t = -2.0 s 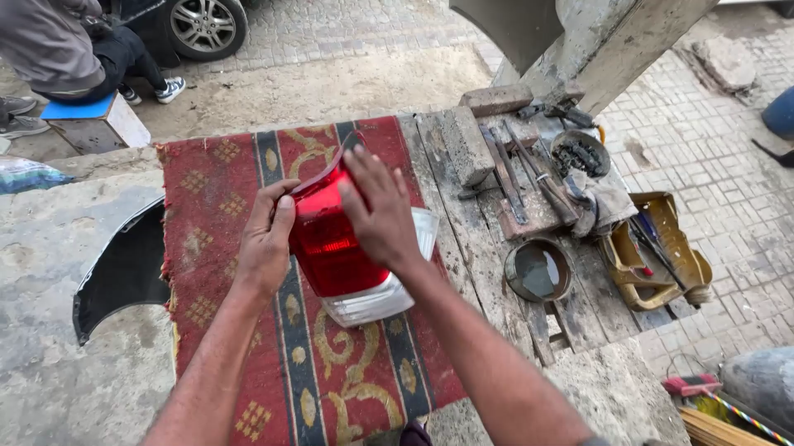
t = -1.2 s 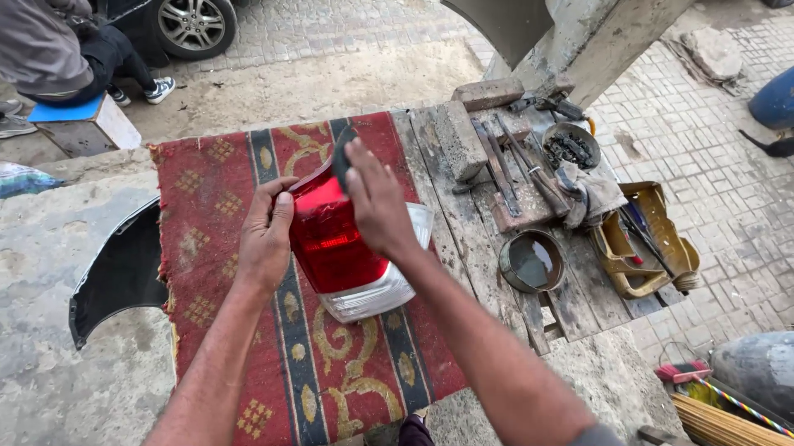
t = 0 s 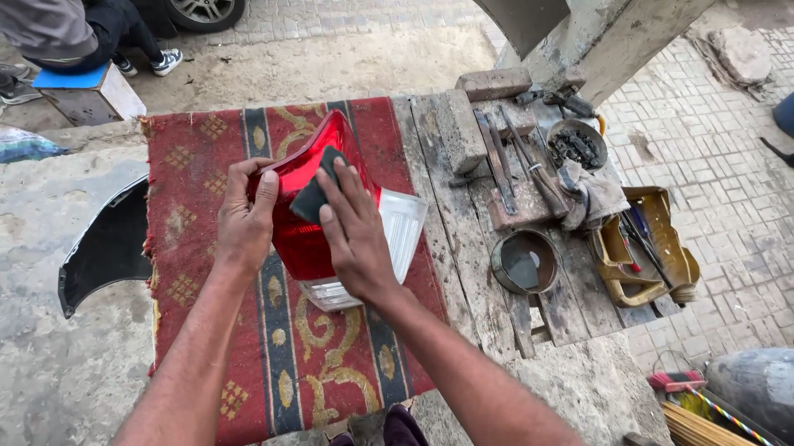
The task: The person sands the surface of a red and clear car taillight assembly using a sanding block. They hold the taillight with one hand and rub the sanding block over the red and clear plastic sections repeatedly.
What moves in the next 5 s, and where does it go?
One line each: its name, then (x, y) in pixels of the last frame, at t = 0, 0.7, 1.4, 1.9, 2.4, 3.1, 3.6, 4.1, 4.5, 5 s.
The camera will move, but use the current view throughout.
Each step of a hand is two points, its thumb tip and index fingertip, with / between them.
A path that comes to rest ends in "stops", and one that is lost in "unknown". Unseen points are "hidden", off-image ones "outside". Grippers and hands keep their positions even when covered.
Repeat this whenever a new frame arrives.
red and clear car taillight: (335, 223) (362, 272) (376, 267) (362, 236) (384, 238) (378, 235) (390, 237) (387, 230) (386, 233) (385, 240)
dark sanding pad: (319, 188) (328, 198) (379, 216) (393, 229) (421, 216) (367, 236) (363, 204) (377, 226) (384, 231) (371, 211)
left hand: (277, 170)/(277, 158) (316, 202)/(311, 239) (362, 191)/(349, 234) (320, 178)/(329, 215) (358, 168)/(364, 211) (347, 172)/(355, 195) (352, 168)/(376, 192) (365, 177)/(360, 203) (366, 177)/(361, 197) (374, 181)/(366, 201)
right hand: (325, 204)/(320, 164) (341, 197)/(327, 169) (387, 224)/(374, 203) (396, 246)/(383, 212) (428, 248)/(420, 204) (372, 258)/(367, 214) (369, 213)/(362, 176) (383, 241)/(380, 197) (392, 255)/(387, 211) (388, 215)/(379, 178)

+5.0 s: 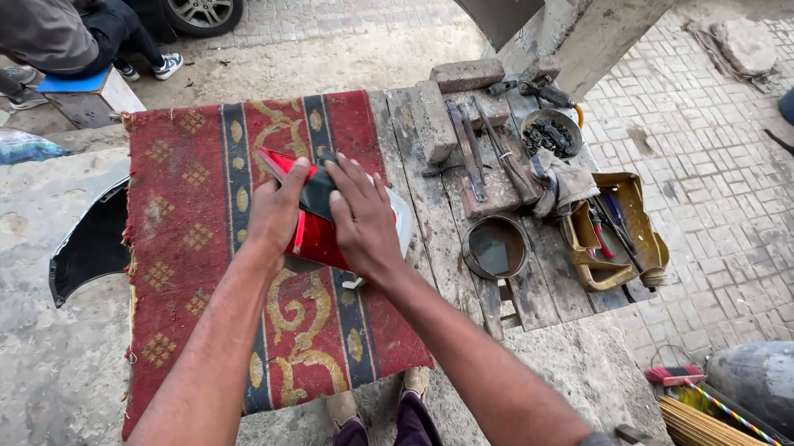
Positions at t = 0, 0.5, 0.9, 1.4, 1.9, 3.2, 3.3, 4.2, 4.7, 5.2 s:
red and clear car taillight: (333, 221) (332, 216) (334, 214) (339, 216) (348, 215) (334, 211) (336, 212) (304, 226) (315, 206) (299, 157)
dark sanding pad: (319, 193) (334, 208) (328, 248) (368, 240) (481, 245) (310, 206) (311, 193) (319, 249) (338, 207) (316, 153)
left hand: (314, 162)/(317, 184) (305, 160)/(317, 182) (297, 159)/(309, 188) (318, 155)/(317, 179) (317, 156)/(317, 180) (302, 158)/(311, 172) (308, 154)/(313, 167) (239, 183)/(260, 211) (224, 165)/(245, 186) (252, 99)/(265, 120)
right hand: (334, 196)/(328, 161) (344, 221)/(345, 180) (338, 275)/(331, 235) (365, 268)/(357, 242) (490, 249)/(490, 238) (317, 218)/(313, 183) (304, 214)/(299, 180) (311, 282)/(322, 232) (350, 222)/(350, 187) (328, 159)/(323, 127)

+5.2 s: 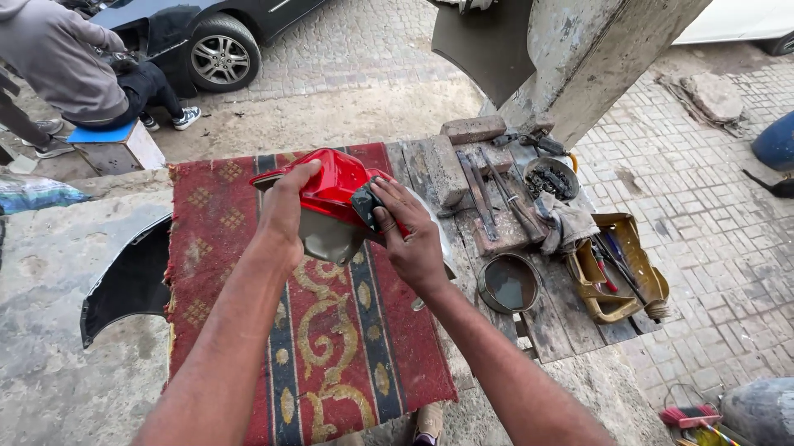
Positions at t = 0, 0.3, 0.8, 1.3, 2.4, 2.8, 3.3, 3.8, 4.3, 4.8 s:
red and clear car taillight: (350, 208) (363, 202) (361, 183) (359, 182) (370, 220) (386, 220) (391, 235) (411, 222) (392, 261) (398, 263)
dark sanding pad: (366, 204) (394, 201) (374, 172) (417, 186) (421, 217) (425, 212) (415, 221) (441, 199) (443, 232) (460, 232)
left hand: (319, 163)/(321, 178) (335, 148)/(333, 157) (324, 125)/(324, 138) (308, 120)/(310, 132) (331, 164)/(326, 170) (340, 151)/(337, 168) (371, 170)/(364, 189) (425, 275)/(386, 231) (402, 272)/(386, 241) (406, 276)/(384, 242)
right hand: (376, 209)/(373, 184) (401, 206)/(396, 188) (382, 173)/(384, 156) (417, 195)/(419, 179) (421, 223)/(423, 204) (428, 211)/(430, 193) (414, 225)/(422, 207) (435, 200)/(446, 190) (440, 231)/(444, 234) (455, 227)/(454, 229)

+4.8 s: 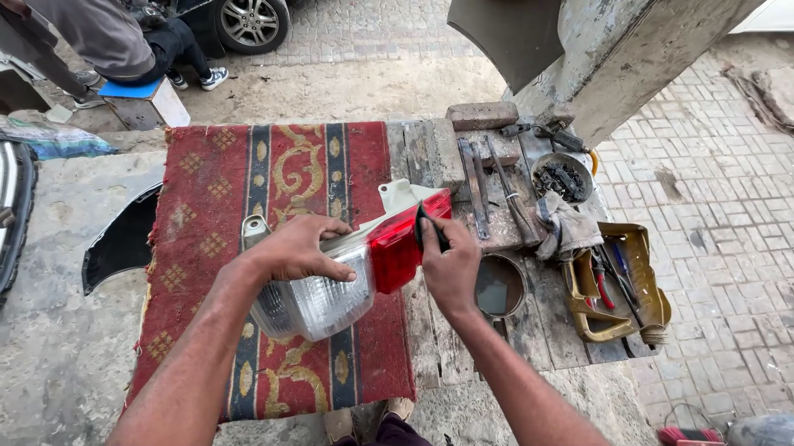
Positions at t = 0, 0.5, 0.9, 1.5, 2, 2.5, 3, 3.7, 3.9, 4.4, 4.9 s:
red and clear car taillight: (355, 258) (338, 263) (333, 280) (338, 279) (345, 283) stops
dark sanding pad: (428, 230) (333, 252) (356, 253) (364, 255) (380, 251) (359, 264) (389, 244) (412, 234) (377, 258) (403, 230) (365, 257)
left hand: (356, 274)/(347, 232) (343, 298)/(328, 245) (339, 318)/(332, 252) (341, 311)/(337, 256) (348, 315)/(342, 256) (348, 316)/(343, 259) (351, 315)/(344, 256) (343, 315)/(341, 256) (344, 318)/(343, 259) (341, 306)/(339, 255) (343, 310)/(341, 256)
right hand: (422, 224)/(423, 226) (342, 249)/(337, 242) (366, 249)/(361, 234) (371, 266)/(369, 238) (378, 264)/(376, 240) (360, 279)/(356, 252) (388, 255)/(387, 235) (406, 244)/(407, 224) (378, 273)/(377, 246) (402, 246)/(399, 223) (367, 268)/(364, 243)

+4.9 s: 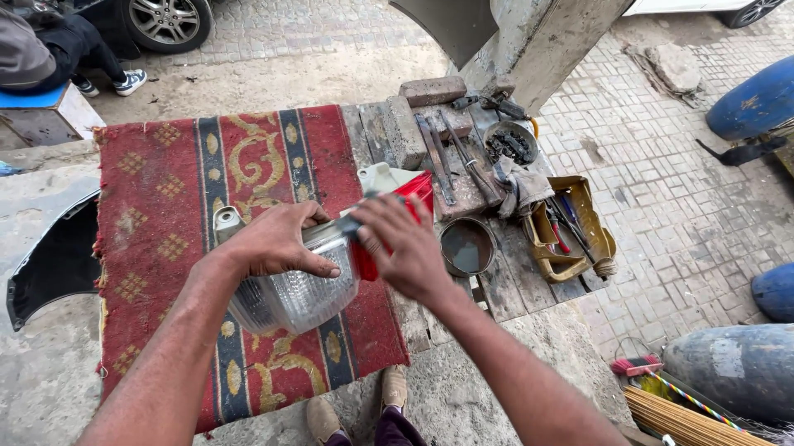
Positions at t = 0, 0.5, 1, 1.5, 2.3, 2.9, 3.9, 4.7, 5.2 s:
dark sanding pad: (352, 223) (406, 187) (351, 220) (387, 199) (403, 191) (398, 178) (394, 186) (335, 241) (404, 192)
right hand: (357, 232)/(348, 211) (412, 193)/(407, 179) (357, 231)/(345, 211) (394, 203)/(382, 190) (404, 207)/(404, 182) (402, 194)/(400, 167) (400, 193)/(397, 176) (341, 262)/(327, 232) (413, 197)/(406, 181)

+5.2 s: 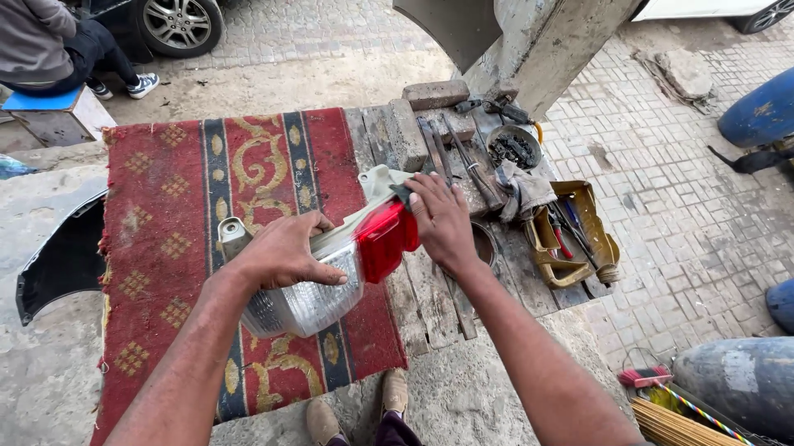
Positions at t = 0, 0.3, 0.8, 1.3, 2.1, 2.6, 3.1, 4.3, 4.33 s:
red and clear car taillight: (340, 253) (338, 252) (339, 248) (334, 243) (324, 243) (323, 243) (324, 218) (298, 235) (298, 235)
dark sanding pad: (403, 193) (386, 201) (381, 203) (375, 211) (370, 194) (398, 176) (396, 127) (327, 124) (325, 126)
left hand: (348, 282)/(330, 236) (342, 280)/(325, 233) (347, 281)/(329, 236) (341, 267)/(322, 222) (332, 262)/(312, 217) (325, 275)/(306, 229) (323, 257)/(297, 206) (324, 190)/(296, 163) (323, 191)/(295, 162)
right hand: (412, 198)/(405, 183) (395, 209)/(385, 191) (384, 217)/(381, 192) (384, 229)/(377, 199) (372, 211)/(371, 182) (412, 179)/(407, 158) (409, 141)/(403, 114) (324, 150)/(337, 112) (329, 152)/(341, 114)

